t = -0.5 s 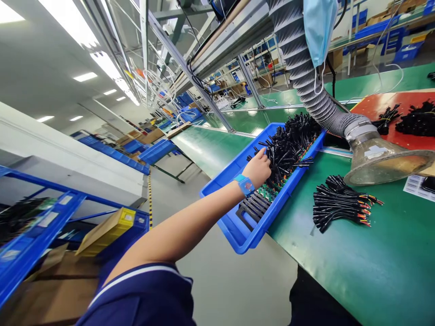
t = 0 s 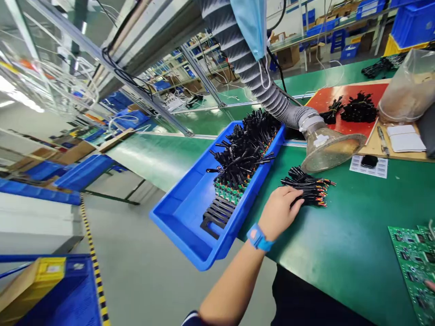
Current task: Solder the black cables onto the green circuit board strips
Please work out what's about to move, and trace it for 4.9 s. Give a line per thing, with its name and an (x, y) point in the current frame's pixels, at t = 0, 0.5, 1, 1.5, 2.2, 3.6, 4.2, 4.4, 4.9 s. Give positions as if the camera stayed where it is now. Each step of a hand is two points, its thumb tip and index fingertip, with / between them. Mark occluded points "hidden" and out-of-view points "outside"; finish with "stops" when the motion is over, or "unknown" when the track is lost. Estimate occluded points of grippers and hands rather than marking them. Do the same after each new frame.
soldering iron: hidden hidden outside (426, 258) (428, 258) outside (425, 259) outside (428, 312)
black two-lead cable: hidden hidden (373, 255) (369, 260) (377, 265) (386, 265) (370, 239) (365, 246) (353, 227)
left hand: (302, 204)/(306, 197) (294, 188)/(293, 185) (402, 245)/(388, 252) (403, 252)/(389, 249) (395, 258)/(383, 242) (399, 258)/(383, 252) (388, 250)/(383, 249) (391, 243)/(378, 238) (360, 234)/(364, 231)

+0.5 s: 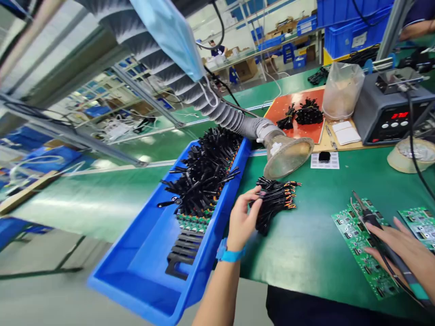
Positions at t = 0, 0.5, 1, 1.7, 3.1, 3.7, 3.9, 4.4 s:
soldering iron: hidden (385, 234) (375, 233) (376, 233) (380, 234) (374, 234) (401, 232) (383, 281)
black two-lead cable: hidden (338, 245) (337, 250) (343, 252) (348, 250) (334, 230) (331, 238) (322, 222)
left hand: (261, 201)/(260, 198) (355, 228)/(350, 237) (358, 234)/(351, 234) (355, 241)/(346, 229) (356, 241)/(346, 238) (349, 236)/(347, 235) (348, 229)/(341, 227) (329, 226)/(332, 223)

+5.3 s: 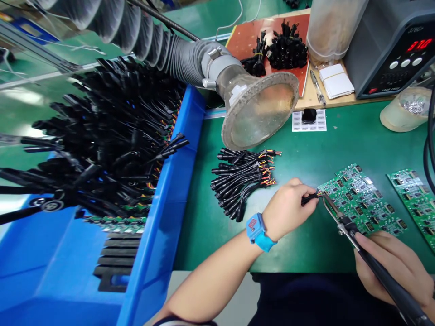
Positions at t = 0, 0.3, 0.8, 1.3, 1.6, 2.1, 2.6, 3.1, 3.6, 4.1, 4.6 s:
black two-lead cable: (308, 198) (308, 198) (308, 199) (309, 199) (308, 199) (310, 199) (314, 196) stops
right hand: (358, 248)/(364, 238) (361, 249)/(365, 239) (357, 247)/(361, 235) (355, 247)/(359, 235) (358, 248)/(364, 236) (354, 244)/(357, 233) (352, 243)/(357, 232) (355, 244)/(358, 233) (365, 259)/(369, 247) (360, 258)/(363, 244) (358, 256)/(361, 242)

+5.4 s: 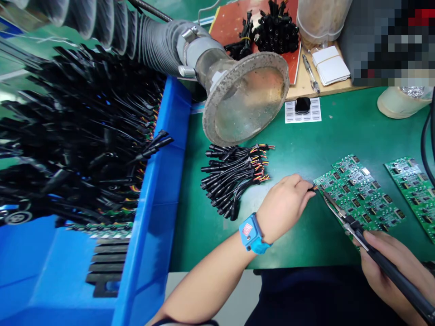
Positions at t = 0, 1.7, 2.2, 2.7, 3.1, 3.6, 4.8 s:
soldering iron: (375, 253) (380, 252) (384, 246) (387, 239) (387, 219) (373, 212) (354, 221)
black two-lead cable: (311, 188) (311, 190) (270, 219) stops
black two-lead cable: hidden hidden hidden (222, 156) (321, 237) (322, 240) (316, 216)
left hand: (314, 195)/(314, 189) (314, 196)/(314, 190) (270, 169)/(270, 172) (234, 158)/(232, 157) (344, 225)/(327, 210) (346, 229)/(333, 213) (326, 215)/(329, 225)

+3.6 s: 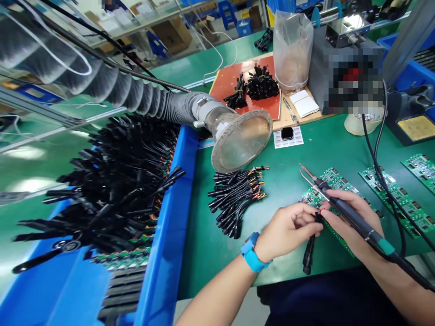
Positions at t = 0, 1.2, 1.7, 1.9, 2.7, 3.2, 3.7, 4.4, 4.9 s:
soldering iron: (348, 212) (334, 222) (367, 237) (372, 257) (369, 264) (369, 263) (368, 261) (366, 260) (370, 262)
black two-lead cable: (311, 243) (306, 223) (301, 206) (306, 218) (307, 220) (308, 220) (308, 219) (308, 221) (315, 216)
left hand: (329, 229)/(320, 218) (316, 222)/(319, 231) (315, 214)/(306, 205) (315, 223)/(311, 219) (314, 224)/(312, 220) (313, 224)/(310, 221) (312, 222)/(311, 219) (313, 224)/(310, 221) (315, 224)/(315, 217)
right hand: (323, 213)/(327, 193) (321, 216)/(314, 208) (355, 239)/(351, 226) (362, 255)/(359, 243) (361, 264)/(354, 247) (362, 267)/(356, 249) (362, 264)/(357, 246) (359, 265)/(353, 247) (361, 265)/(354, 256)

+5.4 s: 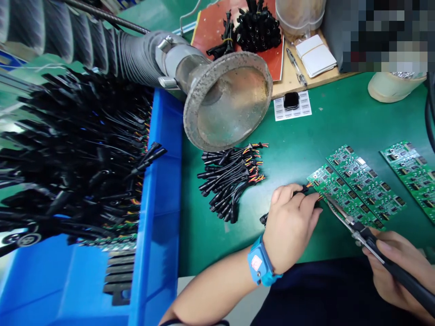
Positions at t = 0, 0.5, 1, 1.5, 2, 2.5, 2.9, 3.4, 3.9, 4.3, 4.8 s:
soldering iron: (380, 254) (377, 253) (376, 254) (375, 253) (382, 255) (377, 251) (371, 251) (374, 250) (381, 252) (375, 250) (376, 251)

